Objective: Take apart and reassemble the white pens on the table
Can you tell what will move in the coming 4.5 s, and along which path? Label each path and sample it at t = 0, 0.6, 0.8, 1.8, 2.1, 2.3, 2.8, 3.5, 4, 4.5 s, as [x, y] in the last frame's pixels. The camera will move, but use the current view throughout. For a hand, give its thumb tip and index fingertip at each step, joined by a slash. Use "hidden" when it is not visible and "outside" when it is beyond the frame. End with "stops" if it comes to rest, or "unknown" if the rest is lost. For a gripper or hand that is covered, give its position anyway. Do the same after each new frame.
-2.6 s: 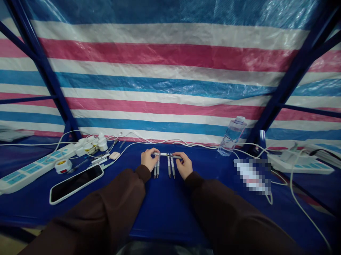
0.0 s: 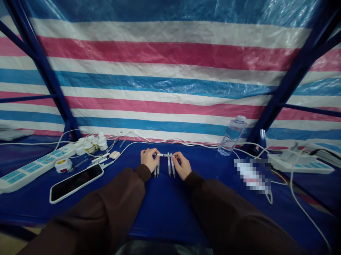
white pen: [165, 155] [165, 157] [164, 157] [164, 158] [165, 157] [164, 157] [162, 153] [159, 153] [158, 153] [159, 156]
left hand: [157, 155]/[160, 156] [157, 156]/[160, 156] [158, 157]/[161, 157] [160, 157]/[163, 157] [159, 157]/[163, 157] [160, 155]/[163, 155] [161, 150]/[155, 140] [155, 146]/[151, 141] stops
right hand: [173, 157]/[173, 158] [171, 157]/[172, 162] [172, 156]/[174, 166] [169, 160]/[169, 162] [169, 161]/[168, 160] [169, 160]/[167, 159] [167, 161]/[167, 159] [175, 156]/[172, 154] [177, 154]/[173, 154] [178, 154]/[174, 154]

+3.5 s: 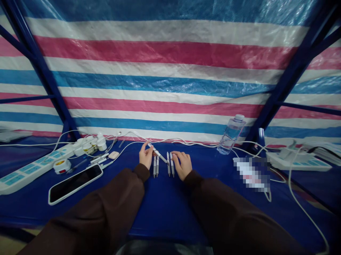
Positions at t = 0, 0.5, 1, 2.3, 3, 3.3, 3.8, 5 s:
white pen: [158, 153] [158, 153] [158, 156] [162, 157] [166, 161] [167, 163] stops
left hand: [154, 145]/[150, 141] [153, 146]/[148, 140] [153, 146]/[150, 141] [158, 149]/[156, 144] [164, 163]/[168, 158] [163, 165]/[168, 160] [166, 162]/[170, 160] [169, 165]/[169, 156]
right hand: [174, 155]/[171, 154] [177, 154]/[172, 154] [177, 153]/[173, 154] [167, 165]/[171, 169] [167, 165]/[172, 169] [164, 168]/[170, 170] [172, 161]/[172, 158] [171, 161]/[170, 159]

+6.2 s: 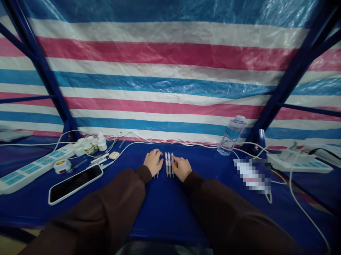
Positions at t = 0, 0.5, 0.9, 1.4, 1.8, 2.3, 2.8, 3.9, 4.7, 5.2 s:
white pen: [158, 172] [158, 163] [159, 159] [160, 152] [164, 159] [165, 154] [166, 155] stops
left hand: [163, 159]/[163, 156] [161, 161]/[156, 161] [160, 156]/[158, 159] [160, 153]/[160, 152] [166, 160]/[167, 159] [162, 153]/[160, 146] [166, 156]/[162, 155] [166, 158]/[160, 158] stops
right hand: [172, 161]/[171, 159] [171, 162]/[170, 158] [170, 161]/[168, 158] [172, 159]/[168, 153] [173, 159]/[168, 153] [173, 159]/[169, 154] [174, 159]/[169, 154] [171, 159]/[171, 157] stops

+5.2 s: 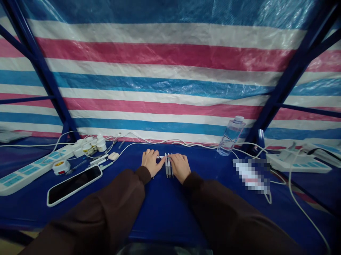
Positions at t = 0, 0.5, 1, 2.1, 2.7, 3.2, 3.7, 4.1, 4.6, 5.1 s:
white pen: [165, 157] [165, 158] [166, 159] [165, 158] [164, 156] [159, 151] [159, 152] [160, 152] [160, 153] [162, 155]
left hand: [165, 157]/[159, 159] [164, 156]/[159, 160] [164, 156]/[158, 162] [162, 154]/[157, 160] [162, 157]/[159, 158] [159, 153]/[158, 158] [159, 153]/[161, 153] [158, 154]/[160, 152] stops
right hand: [171, 159]/[168, 158] [170, 160]/[167, 158] [172, 161]/[169, 161] [174, 161]/[168, 158] [178, 159]/[171, 156] [178, 158]/[177, 153] [177, 158]/[175, 156] [177, 158]/[175, 156] [177, 159]/[175, 156] [173, 159]/[171, 156]

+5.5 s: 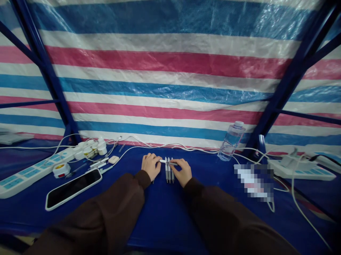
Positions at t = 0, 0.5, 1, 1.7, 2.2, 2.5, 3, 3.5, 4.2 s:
left hand: [159, 162]/[162, 161] [159, 162]/[162, 163] [159, 162]/[161, 162] [159, 162]/[162, 162] [158, 162]/[161, 162] [159, 162]/[162, 162] [158, 162]/[161, 161] [158, 161]/[161, 161] [157, 157]/[159, 149]
right hand: [171, 164]/[170, 163] [169, 165]/[168, 163] [172, 162]/[171, 160] [176, 159]/[177, 171] [177, 159]/[176, 168] [177, 159]/[179, 173] [176, 160]/[177, 167] unknown

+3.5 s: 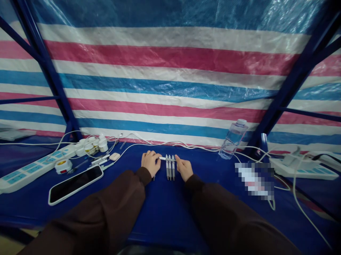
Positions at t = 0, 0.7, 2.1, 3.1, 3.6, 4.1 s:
white pen: [166, 159] [163, 162] [155, 161] stops
left hand: [159, 158]/[162, 158] [158, 154]/[160, 147] [153, 149]/[149, 143] [154, 149]/[147, 142] [153, 148]/[149, 144] [153, 149]/[150, 145]

